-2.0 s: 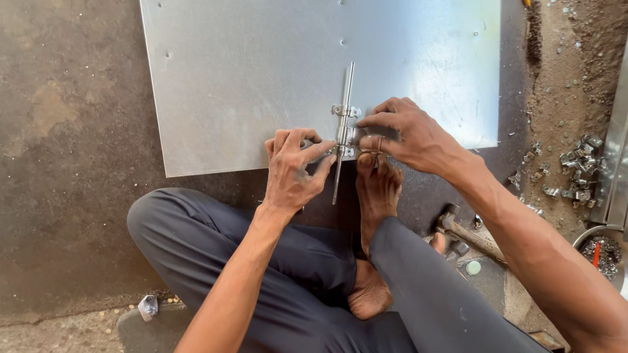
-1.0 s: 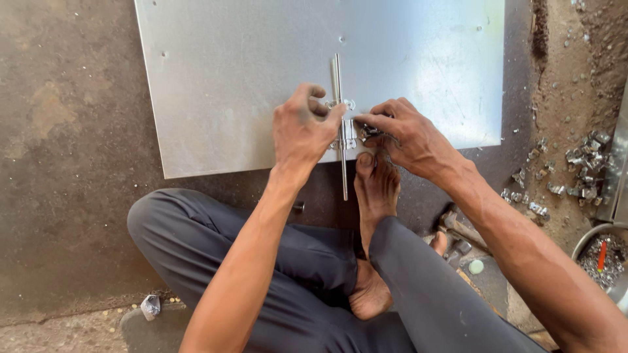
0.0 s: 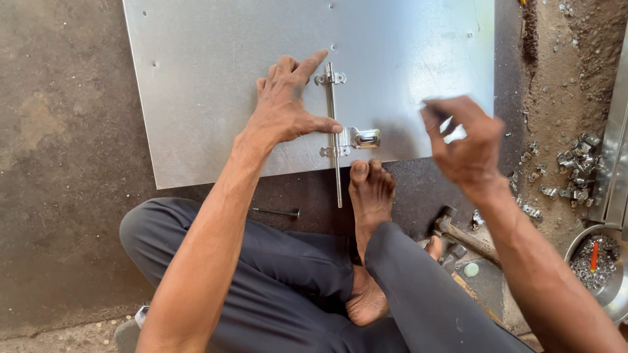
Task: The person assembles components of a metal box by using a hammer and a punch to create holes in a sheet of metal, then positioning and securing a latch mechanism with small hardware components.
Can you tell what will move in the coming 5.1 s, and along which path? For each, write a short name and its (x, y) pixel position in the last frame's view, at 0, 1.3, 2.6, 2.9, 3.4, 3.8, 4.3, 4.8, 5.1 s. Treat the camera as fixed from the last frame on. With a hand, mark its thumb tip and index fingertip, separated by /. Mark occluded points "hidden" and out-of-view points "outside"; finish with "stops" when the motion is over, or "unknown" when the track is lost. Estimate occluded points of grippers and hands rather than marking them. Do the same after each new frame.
steel latch rod with hasp: (336, 135) (313, 146) (305, 144) (304, 144) (307, 143) (307, 144) (307, 145) (303, 145) (298, 151)
yellow pencil: (524, 2) (357, 154) (308, 164) (344, 111) (326, 77) (319, 78) (304, 83) (374, 141) (341, 143)
left hand: (336, 138)/(320, 57) (321, 149)/(312, 64) (319, 144)/(309, 60) (321, 145)/(310, 60) (322, 143)/(314, 63) (320, 143)/(313, 62) (320, 144)/(312, 64) (321, 140)/(299, 83) (294, 131)/(290, 123)
right hand: (426, 110)/(429, 102) (359, 150)/(362, 140) (313, 171)/(308, 156) (338, 115)/(339, 111) (326, 79)/(327, 70) (321, 79)/(320, 72) (307, 89)/(306, 79) (381, 136)/(371, 137) (352, 153)/(348, 151)

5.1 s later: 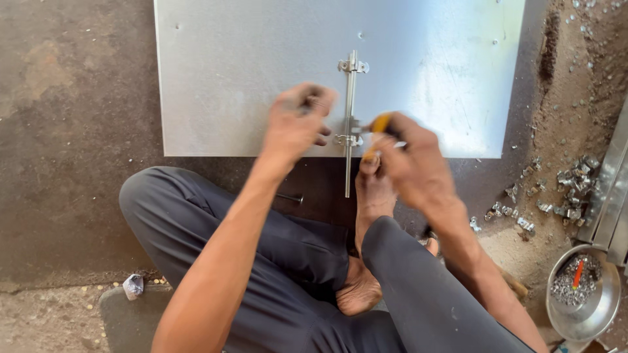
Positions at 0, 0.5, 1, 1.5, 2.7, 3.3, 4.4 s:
galvanized sheet metal lid: (337, 61) (337, 61) (337, 61) (337, 61) (319, 71) (361, 59) (355, 77)
steel latch rod with hasp: (350, 125) (350, 125) (350, 125) (350, 125) (311, 183) (332, 174) (332, 174)
small steel latch staple: (306, 106) (372, 128) (372, 130) (372, 131) hidden hidden (448, 169)
yellow pencil: (379, 126) (388, 141) (388, 142) (390, 130) hidden (442, 166) (442, 166)
steel punch with flat head: (289, 198) hidden hidden hidden hidden hidden (301, 165)
ball-peen hammer with wooden handle: (525, 270) (525, 270) (525, 270) (525, 270) (525, 270) (525, 270) (484, 251)
left hand: (331, 109)/(326, 100) (364, 138)/(363, 117) (369, 143)/(369, 124) (365, 143)/(367, 125) (314, 192)/(312, 175) (287, 145)/(299, 153) (317, 178)/(321, 168)
right hand: (387, 137)/(381, 135) (385, 147)/(389, 136) (384, 144)/(386, 134) (390, 139)/(393, 130) (455, 148)/(447, 147) (487, 141)/(478, 149) (479, 264)/(493, 253)

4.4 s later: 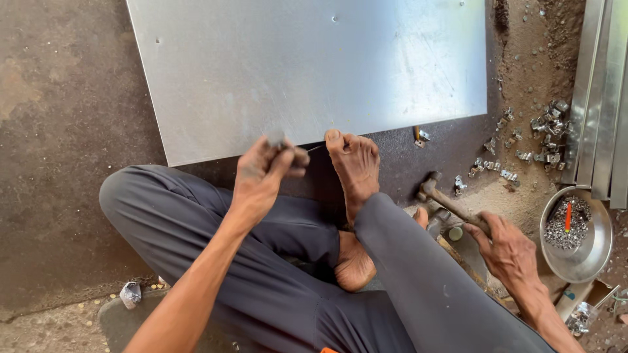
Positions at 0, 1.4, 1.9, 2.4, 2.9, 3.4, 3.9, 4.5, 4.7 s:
steel punch with flat head: (277, 143) (335, 92) (355, 106) (341, 96) (310, 77) (375, 86) (379, 90) (373, 97) (373, 93)
ball-peen hammer with wooden handle: (455, 208) (471, 153) (491, 160) (480, 158) (455, 145) (567, 113) (498, 131) (594, 154) (497, 131)
left hand: (294, 155)/(298, 146) (348, 100)/(346, 90) (355, 113)/(356, 102) (343, 109)/(346, 95) (335, 93)/(336, 81) (374, 98)/(375, 85) (373, 94)/(373, 87) (370, 108)/(374, 96) (373, 104)/(378, 92)
right hand: (466, 230)/(479, 218) (447, 212)/(449, 189) (466, 211)/(463, 192) (437, 209)/(440, 187) (421, 196)/(424, 178) (482, 199)/(477, 181) (473, 195)/(466, 184) (489, 214)/(488, 198) (445, 201)/(446, 188)

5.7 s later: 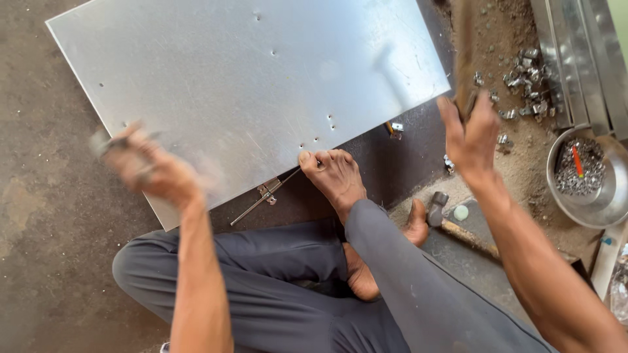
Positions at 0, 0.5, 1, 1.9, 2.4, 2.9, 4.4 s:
steel latch rod with hasp: (266, 196) hidden hidden hidden hidden hidden (260, 232)
small steel guide bracket: (267, 194) hidden hidden hidden hidden hidden (240, 241)
steel punch with flat head: (113, 144) (100, 182) (246, 64) (260, 71) (279, 69) (266, 195) (312, 245)
ball-peen hammer with wooden handle: (464, 49) (430, 82) (339, 102) (353, 89) (348, 87) (419, 201) (425, 211)
left hand: (137, 129)/(139, 125) (111, 166)/(114, 162) (248, 72)/(248, 64) (265, 71)/(265, 67) (288, 77)/(285, 70) (272, 191)/(272, 186) (244, 246)/(240, 224)
right hand: (444, 105)/(453, 116) (426, 123)/(440, 128) (357, 149)/(357, 133) (372, 145)/(368, 129) (377, 139)/(375, 122) (440, 227)/(439, 204) (431, 101)/(436, 97)

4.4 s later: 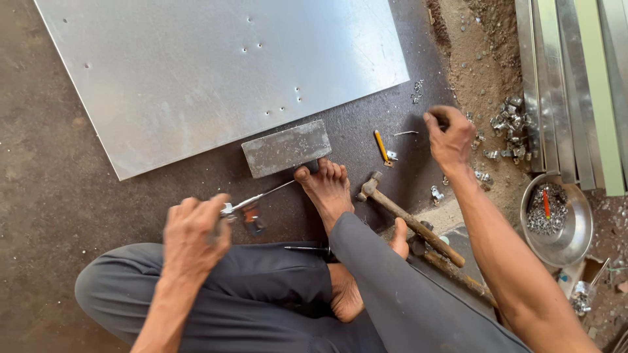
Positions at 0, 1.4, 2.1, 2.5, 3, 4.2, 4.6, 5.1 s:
galvanized sheet metal lid: (226, 54) (236, 39) (225, 37) (225, 37) (225, 37) (238, 26) outside outside
steel latch rod with hasp: (255, 199) (160, 157) stops
small steel guide bracket: (228, 210) (159, 165) (277, 132) (275, 142) (292, 147) (287, 109) (283, 99) hidden
left hand: (226, 220)/(226, 196) (153, 163)/(143, 153) (281, 148)/(286, 132) (275, 154)/(282, 141) (286, 159)/(288, 140) (280, 112)/(278, 110) (166, 130)/(161, 119) (259, 90)/(281, 90)
right hand: (426, 113)/(431, 110) (435, 67)/(435, 65) (292, 147)/(290, 138) (301, 146)/(297, 138) (303, 144)/(298, 133) (303, 111)/(294, 85) (286, 122)/(280, 90) outside

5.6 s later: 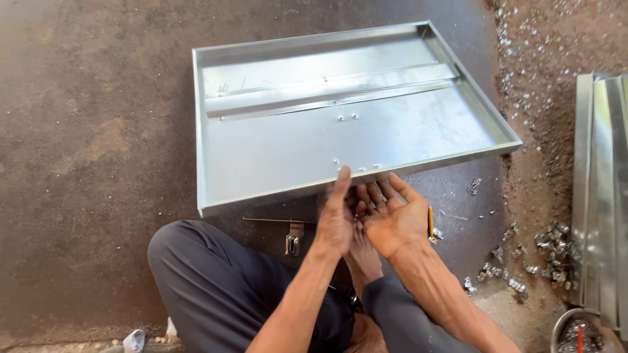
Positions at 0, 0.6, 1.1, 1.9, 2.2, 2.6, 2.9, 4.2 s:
galvanized sheet metal lid: (339, 113) (340, 74) (330, 117) (328, 118) (330, 125) (332, 127) (336, 130) (346, 117)
ball-peen hammer with wooden handle: (429, 286) (429, 286) (429, 286) (437, 292) (412, 240) (384, 222) (429, 210) (437, 171)
left hand: (339, 181)/(344, 177) (329, 120)/(334, 126) (337, 198)/(333, 201) (335, 202)/(334, 196) (336, 203)/(334, 192) (339, 202)/(333, 186) (342, 205)/(327, 182) (344, 199)/(316, 179)
right hand: (391, 179)/(376, 173) (342, 177)/(371, 157) (416, 188)/(418, 193) (461, 331)/(468, 311) (427, 286)/(426, 275) (405, 262)/(408, 261) (404, 253)/(407, 260) (423, 226)/(431, 238)

